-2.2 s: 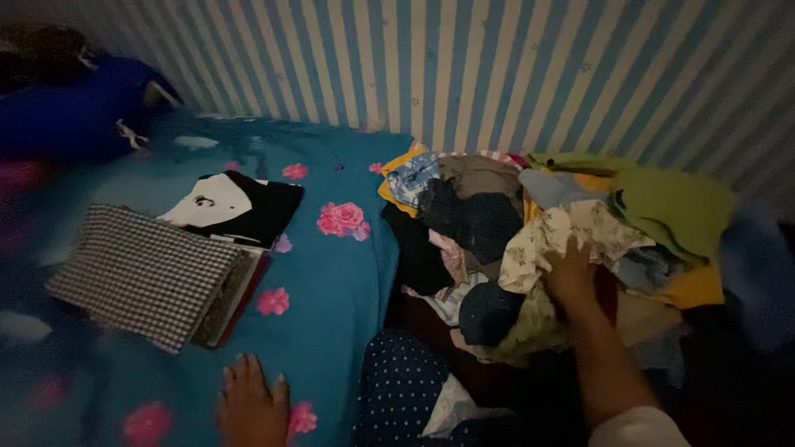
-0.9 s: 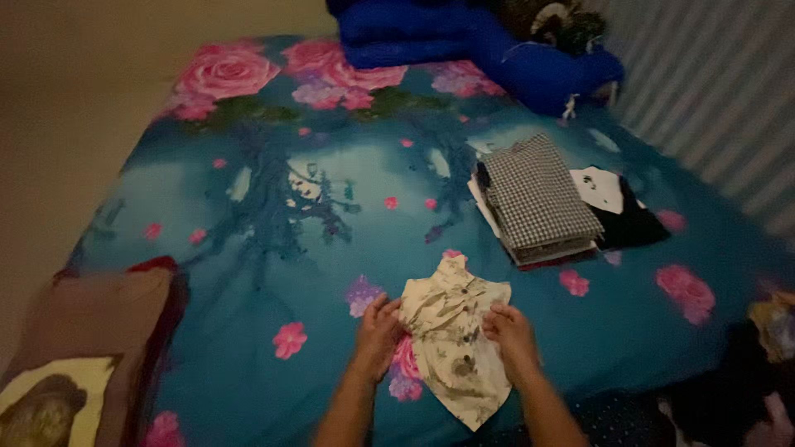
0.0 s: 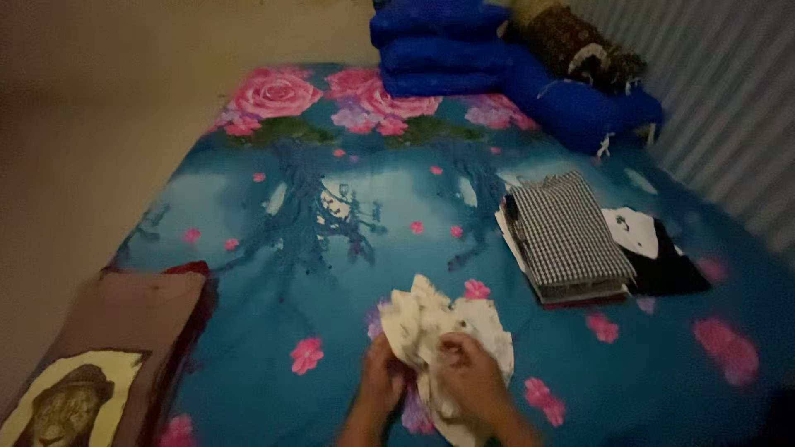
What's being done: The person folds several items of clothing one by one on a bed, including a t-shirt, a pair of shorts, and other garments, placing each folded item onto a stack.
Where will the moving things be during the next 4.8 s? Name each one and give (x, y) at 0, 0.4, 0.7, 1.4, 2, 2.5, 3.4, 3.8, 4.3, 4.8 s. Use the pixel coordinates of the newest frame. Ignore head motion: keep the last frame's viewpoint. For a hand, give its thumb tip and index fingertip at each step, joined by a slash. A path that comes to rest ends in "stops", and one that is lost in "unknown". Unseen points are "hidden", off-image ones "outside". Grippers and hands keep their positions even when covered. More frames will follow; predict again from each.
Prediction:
cream floral button shirt: (445, 348) (426, 331) (425, 326) (454, 341) (455, 240) (403, 339) (402, 343) (406, 343) (397, 341) (396, 345)
left hand: (400, 359)/(408, 332) (418, 340)/(413, 309) (416, 317)/(401, 317) (408, 337)/(401, 330) (357, 228)/(370, 208) (302, 338)/(304, 326) (353, 341)/(348, 326) (336, 346)/(345, 335) (338, 392)/(343, 375) (359, 410)/(366, 391)
right hand: (444, 367)/(443, 340) (447, 337)/(441, 317) (442, 372)/(441, 360) (513, 322)/(498, 313) (570, 256)/(546, 252) (457, 392)/(443, 385) (494, 372)/(513, 340) (516, 355)/(525, 354) (508, 340)/(506, 332) (498, 388)/(498, 368)

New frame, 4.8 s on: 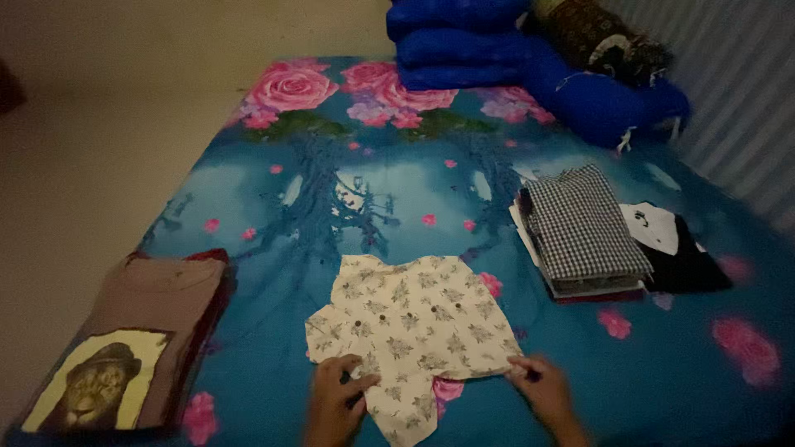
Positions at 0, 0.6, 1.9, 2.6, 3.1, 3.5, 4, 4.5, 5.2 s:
left hand: (369, 394)/(377, 376) (364, 422)/(382, 410) (362, 358)/(360, 347) (402, 323)/(380, 299) (358, 285)/(347, 282) (359, 281)/(349, 284) (349, 277)/(346, 283) (398, 325)/(399, 307) (358, 296)/(365, 287)
right hand: (508, 378)/(509, 359) (522, 401)/(517, 365) (474, 338)/(492, 317) (415, 329)/(414, 300) (463, 265)/(473, 267) (475, 263)/(488, 264) (475, 267)/(478, 266) (406, 323)/(401, 306) (483, 289)/(483, 282)

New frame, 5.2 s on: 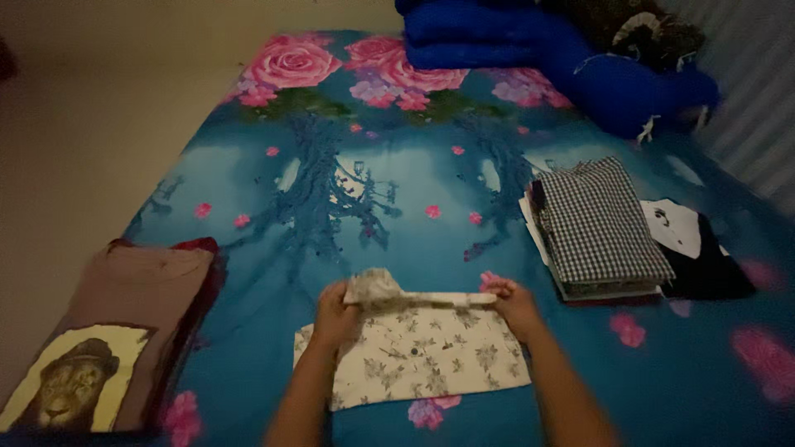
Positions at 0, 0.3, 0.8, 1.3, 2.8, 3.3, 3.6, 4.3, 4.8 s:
cream floral button shirt: (419, 345) (424, 364) (427, 360) (419, 368) (383, 350) (385, 355) (391, 353) stops
left hand: (357, 302)/(365, 293) (347, 357)/(362, 349) (342, 335)/(345, 334) (416, 362)/(399, 329) (445, 380)/(439, 356) (414, 377)/(416, 363) (406, 386)/(421, 383) (432, 413)/(415, 395) (431, 412)/(420, 413)
right hand: (490, 297)/(490, 290) (505, 323)/(499, 322) (512, 322)/(504, 315) (431, 353)/(452, 317) (391, 313)/(395, 310) (436, 329)/(443, 319) (441, 323)/(450, 324) (450, 324)/(456, 323) (461, 313)/(459, 304)

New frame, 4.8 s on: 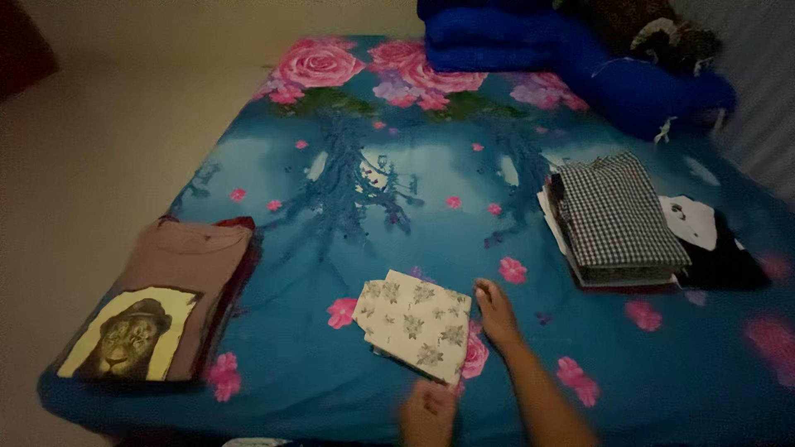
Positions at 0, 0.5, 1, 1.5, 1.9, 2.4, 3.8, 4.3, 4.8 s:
cream floral button shirt: (416, 325) (417, 323) (413, 324) (412, 324) (427, 293) (503, 193) (509, 209) stops
left hand: (450, 376)/(439, 378) (420, 335)/(399, 302) (388, 321)/(367, 296) (376, 320)/(363, 301) (380, 295)/(369, 278) (468, 290)/(459, 264) (463, 302)/(461, 274) (465, 310)/(458, 283) (589, 372)/(584, 334)
right hand: (477, 291)/(475, 283) (432, 340)/(444, 305) (417, 306)/(429, 273) (402, 270)/(410, 285) (443, 270)/(442, 267) (523, 179)/(529, 175) (476, 255)/(485, 232) (594, 345)/(625, 323) outside

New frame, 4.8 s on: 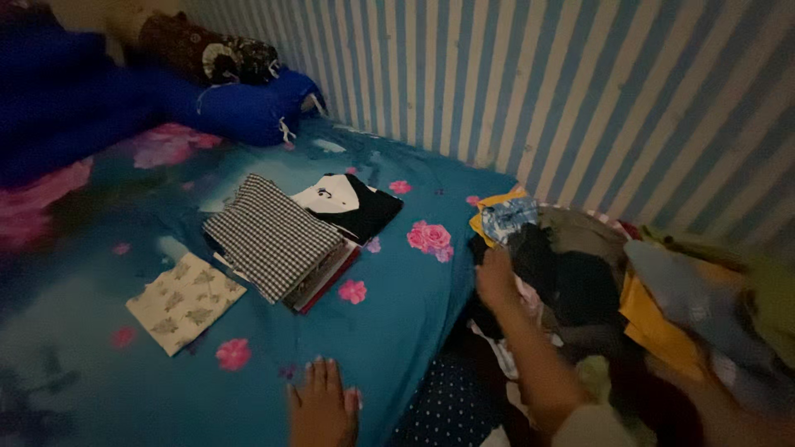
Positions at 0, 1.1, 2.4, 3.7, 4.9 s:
blue plaid shirt: (508, 219) (282, 404) outside outside outside
left hand: (350, 386)/(329, 357) outside/(241, 446) outside outside outside
right hand: (475, 269)/(488, 250) outside (307, 392)/(309, 376) outside/(304, 407) (323, 402)/(338, 401)

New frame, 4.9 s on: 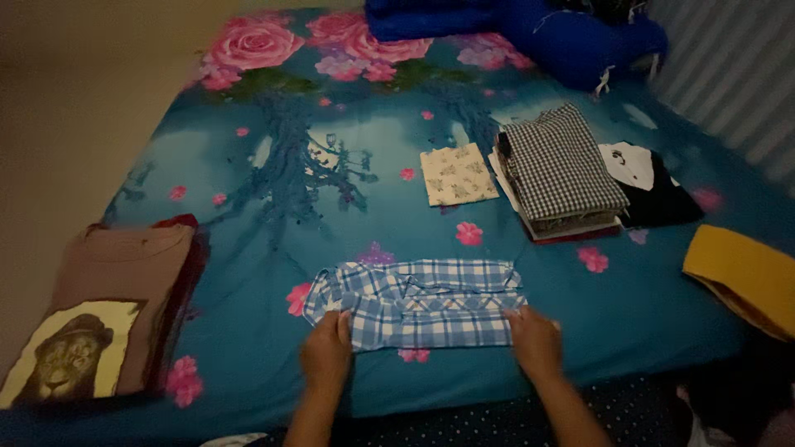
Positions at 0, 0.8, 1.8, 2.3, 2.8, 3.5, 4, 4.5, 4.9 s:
blue plaid shirt: (419, 304) (417, 300) (426, 305) (426, 300) (426, 298) (419, 292) stops
left hand: (348, 315)/(342, 322) (419, 325)/(424, 295) (343, 274)/(338, 277) (336, 262)/(344, 271) (347, 247)/(344, 246) (361, 279)/(358, 243) (357, 278)/(362, 268) (402, 283)/(401, 281) (400, 267)/(365, 251)
right hand: (509, 313)/(516, 323) (420, 327)/(419, 295) (497, 276)/(496, 274) (500, 250)/(500, 250) (498, 258)/(491, 250) (477, 287)/(474, 252) (478, 278)/(472, 264) (440, 288)/(427, 263) (453, 261)/(475, 232)

